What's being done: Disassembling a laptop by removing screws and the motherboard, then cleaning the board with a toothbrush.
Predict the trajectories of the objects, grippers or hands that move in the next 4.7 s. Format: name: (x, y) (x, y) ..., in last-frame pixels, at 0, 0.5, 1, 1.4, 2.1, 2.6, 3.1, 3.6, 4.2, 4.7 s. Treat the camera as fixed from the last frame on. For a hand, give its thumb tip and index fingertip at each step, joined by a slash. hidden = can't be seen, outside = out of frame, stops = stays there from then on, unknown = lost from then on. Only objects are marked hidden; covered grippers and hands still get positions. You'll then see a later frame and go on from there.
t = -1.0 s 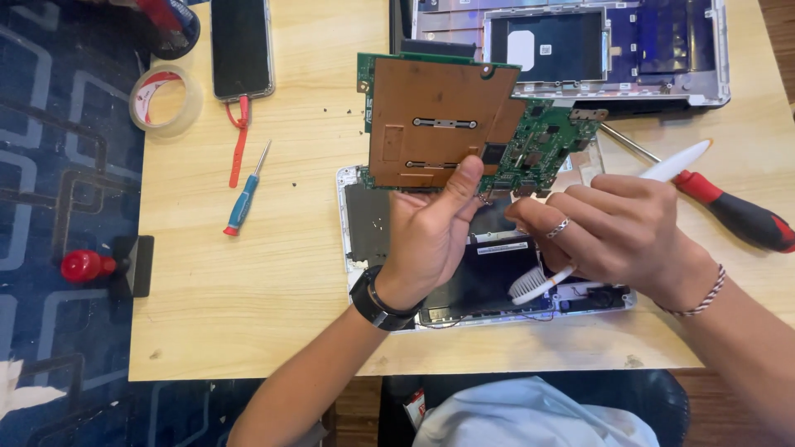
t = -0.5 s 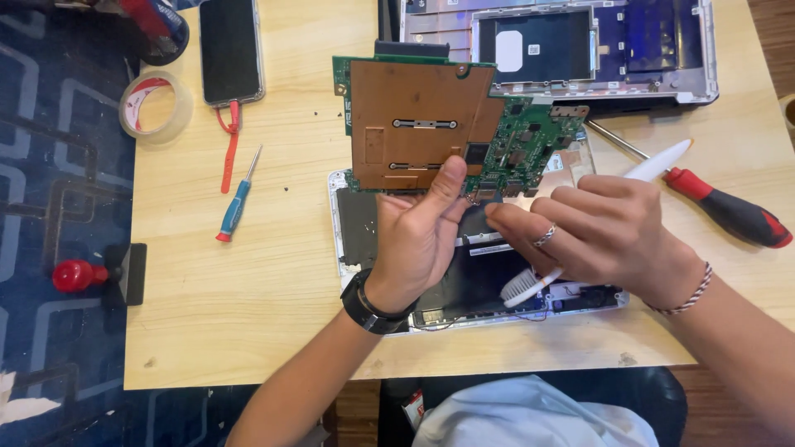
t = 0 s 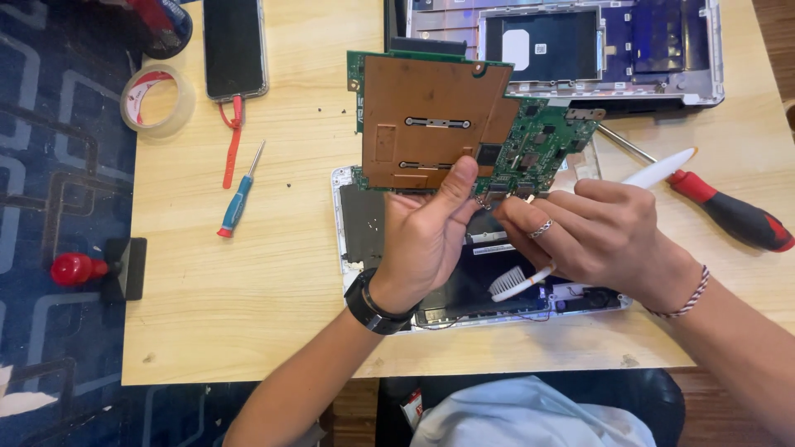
green motherboard with copper plate: (462, 127) (448, 121) (451, 118) (450, 121) (452, 126) (452, 128) (458, 130) (481, 142) (408, 110) (410, 111)
white and orange toothbrush: (591, 228) (661, 208) (629, 193) (601, 180) (584, 186) (593, 194) (585, 199) (567, 212) (527, 184) (527, 183)
silver laptop bottom cover: (562, 41) (562, 41) (562, 41) (562, 41) (562, 41) (562, 41) (562, 41) (562, 41) (550, 20) (527, 93)
left hand: (465, 169)/(454, 136) (455, 167)/(446, 179) (455, 166)/(433, 158) (454, 164)/(437, 130) (451, 166)/(440, 161) (452, 171)/(446, 174) (460, 168)/(454, 139) (490, 168)/(465, 122) (414, 127)/(378, 84) (423, 128)/(389, 81)
right hand: (502, 215)/(516, 212) (629, 156)/(612, 179) (775, 45)/(773, 99) (550, 191)/(576, 169) (534, 183)/(577, 197) (536, 189)/(581, 203) (534, 195)/(573, 150) (532, 189)/(547, 114) (693, 73)/(715, 49) (663, 126)/(665, 104)

